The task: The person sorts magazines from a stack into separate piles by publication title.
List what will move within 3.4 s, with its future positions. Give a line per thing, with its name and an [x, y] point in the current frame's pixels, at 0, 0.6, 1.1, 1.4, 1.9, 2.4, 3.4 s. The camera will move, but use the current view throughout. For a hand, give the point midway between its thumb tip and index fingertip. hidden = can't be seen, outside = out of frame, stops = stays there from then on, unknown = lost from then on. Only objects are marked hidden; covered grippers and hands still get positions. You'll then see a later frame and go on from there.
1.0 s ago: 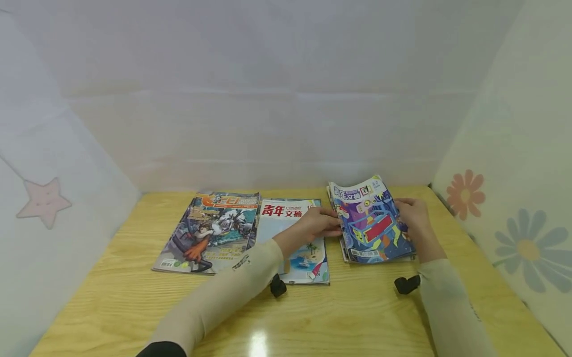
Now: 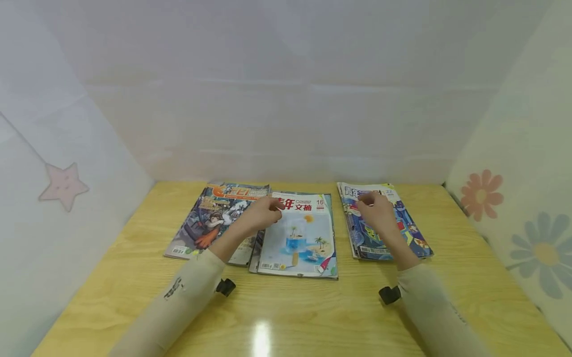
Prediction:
white and light blue magazine with red title: [298, 233] [298, 233] [297, 232] [297, 232] [298, 231] [300, 231] [300, 213]
left hand: [277, 211] [258, 231] [260, 231] [258, 231] [260, 229] [266, 220] [264, 203]
right hand: [351, 201] [323, 226] [321, 227] [321, 227] [322, 227] [323, 227] [323, 215]

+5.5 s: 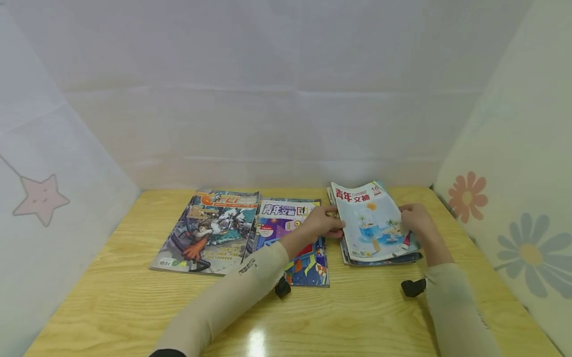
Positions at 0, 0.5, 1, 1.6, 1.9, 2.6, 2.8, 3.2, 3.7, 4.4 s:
purple illustrated magazine: [291, 242] [291, 242] [291, 242] [291, 242] [291, 242] [289, 243] [289, 242] [291, 240] [288, 233] [296, 217]
left hand: [333, 215] [331, 212] [312, 206] [271, 207] [256, 212] [250, 223] [252, 221] [260, 224] [254, 219] [256, 209]
right hand: [394, 214] [399, 208] [382, 191] [326, 212] [314, 224] [310, 237] [309, 238] [309, 237] [310, 237] [323, 214]

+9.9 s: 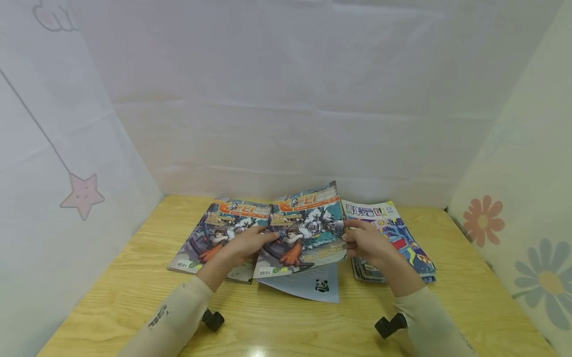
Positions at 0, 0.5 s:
comic magazine with orange title: [304, 231] [296, 219]
left hand: [266, 230] [256, 208]

